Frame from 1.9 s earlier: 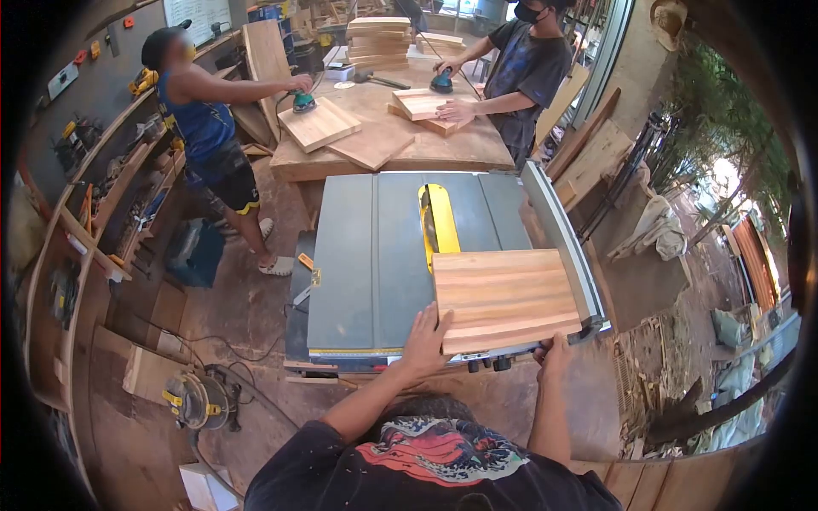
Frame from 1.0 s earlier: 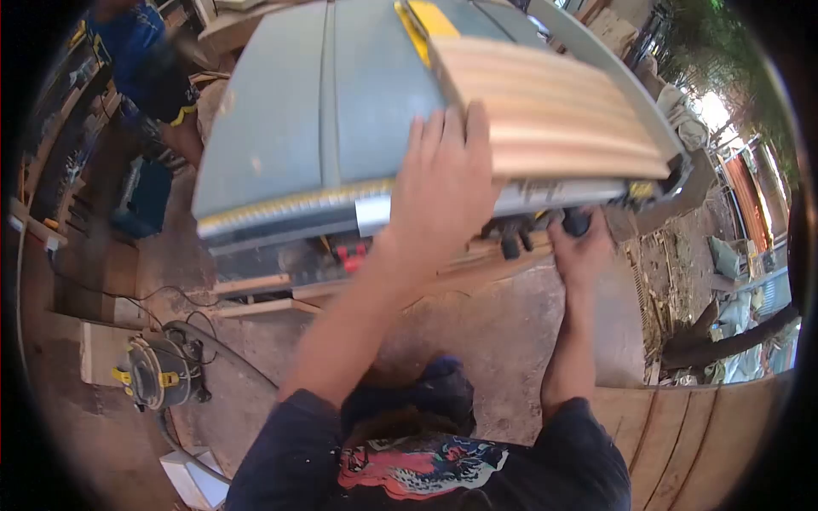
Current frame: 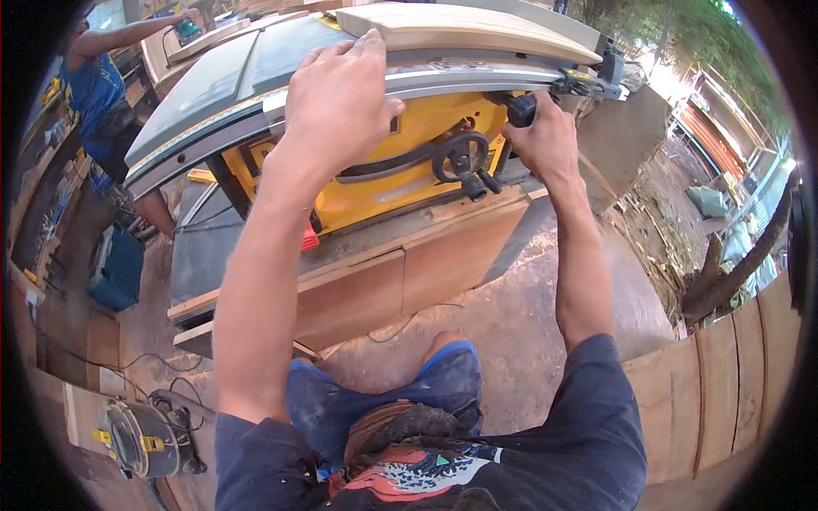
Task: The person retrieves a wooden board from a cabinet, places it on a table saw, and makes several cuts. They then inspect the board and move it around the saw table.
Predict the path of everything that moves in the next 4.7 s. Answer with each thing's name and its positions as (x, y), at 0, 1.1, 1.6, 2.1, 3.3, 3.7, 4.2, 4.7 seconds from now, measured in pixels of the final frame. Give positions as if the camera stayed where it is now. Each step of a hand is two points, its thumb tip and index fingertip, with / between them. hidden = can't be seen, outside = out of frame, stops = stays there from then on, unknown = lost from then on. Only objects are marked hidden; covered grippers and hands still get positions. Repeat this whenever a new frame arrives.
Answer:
striped wooden board: (470, 31) (471, 34) (469, 41) (426, 17) (419, 17) (423, 20) (430, 25) (431, 24)
left hand: (387, 99)/(370, 40) (383, 103)/(368, 41) (377, 130)/(357, 40) (356, 109)/(345, 48) (364, 119)/(350, 50) (366, 119)/(347, 40) (360, 115)/(341, 39) (366, 116)/(335, 39)
right hand: (510, 122)/(527, 105) (510, 122)/(534, 106) (506, 122)/(537, 110) (504, 119)/(528, 99) (519, 54)/(528, 29) (513, 42)/(512, 22) stops

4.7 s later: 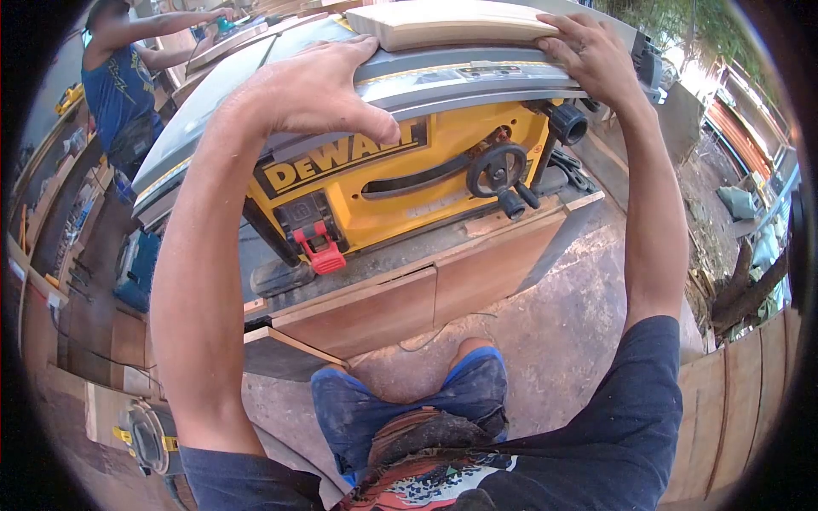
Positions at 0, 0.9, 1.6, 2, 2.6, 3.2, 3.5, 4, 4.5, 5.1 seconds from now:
striped wooden board: (458, 23) outside (502, 30) (499, 34) outside outside outside (500, 12) (497, 7) (465, 8)
left hand: (389, 134)/(350, 44) (423, 116)/(374, 21) (409, 7)/(379, 30) (423, 1)/(390, 24) outside (453, 19)/(382, 16) (440, 19)/(368, 11) (253, 256)/(311, 260) (246, 251)/(299, 245) (257, 290)/(294, 290)
right hand: (544, 42)/(543, 17) (609, 26)/(597, 0) (583, 96)/(568, 97) (570, 92)/(563, 101) (576, 33)/outside (602, 35)/(548, 2) (590, 51)/(521, 8) (587, 37)/(518, 1) (590, 29)/outside (561, 24)/outside

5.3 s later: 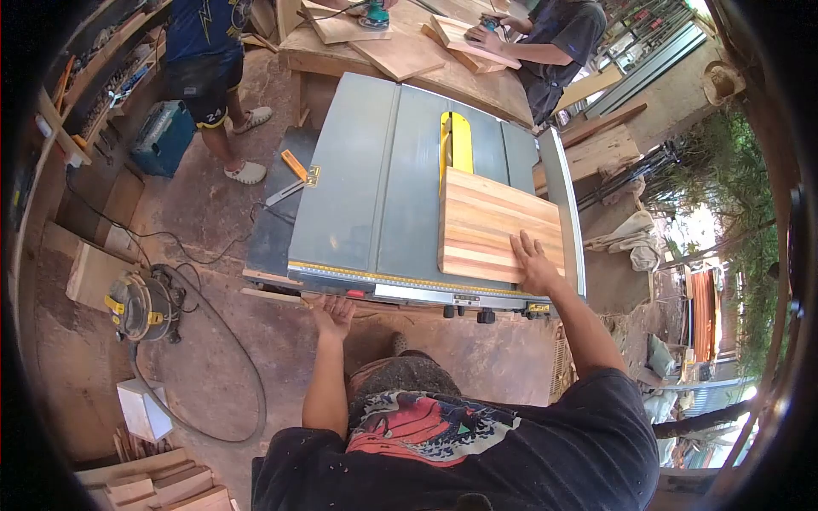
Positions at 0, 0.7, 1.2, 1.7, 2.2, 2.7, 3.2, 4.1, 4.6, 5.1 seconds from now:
striped wooden board: (501, 230) (497, 218) (499, 209) (500, 199) (505, 194) (504, 191) (501, 183) (509, 172) (510, 168) (509, 163)
left hand: (321, 295)/(335, 295) (323, 297)/(339, 296) (325, 296)/(344, 295) (329, 304)/(349, 297) (340, 313)/(353, 301) (342, 311)/(353, 300) (348, 317)/(358, 305) (348, 309)/(356, 298) (355, 312)/(358, 299) (369, 295)/(357, 285)
right hand: (524, 283)/(513, 236) (524, 273)/(512, 225) (527, 264)/(512, 216) (524, 254)/(512, 206) (525, 248)/(512, 198) (524, 244)/(510, 193) (523, 234)/(509, 182) (525, 222)/(512, 173) (523, 218)/(512, 167) (519, 211)/(509, 162)

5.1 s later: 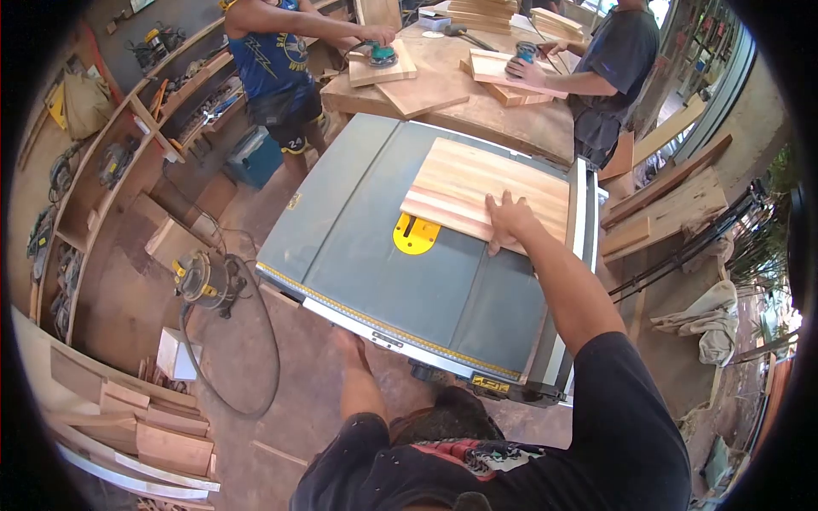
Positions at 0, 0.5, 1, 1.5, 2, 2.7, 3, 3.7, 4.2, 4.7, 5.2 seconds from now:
striped wooden board: (487, 194) (492, 188) (495, 180) (500, 163) (502, 148) (503, 124) (515, 108) (511, 86) (338, 248) (305, 399) (422, 364)
left hand: (339, 315)/(337, 304) (342, 308)/(339, 299) (346, 314)/(342, 306) (347, 314)/(343, 307) (343, 435)/(334, 426) (341, 474)/(341, 468) (345, 482)/(342, 479) (299, 468)/(291, 465) (199, 319)/(187, 285) (231, 355)/(239, 332) (342, 356)/(342, 326)
right hand: (495, 255)/(492, 195) (497, 247)/(494, 189) (501, 236)/(497, 180) (507, 216)/(502, 162) (513, 195)/(509, 151) (529, 133)/(524, 122) (526, 104)/(529, 89) (560, 105)/(567, 82) (433, 311)/(473, 245) (385, 448)/(389, 442) (430, 422)/(430, 410)

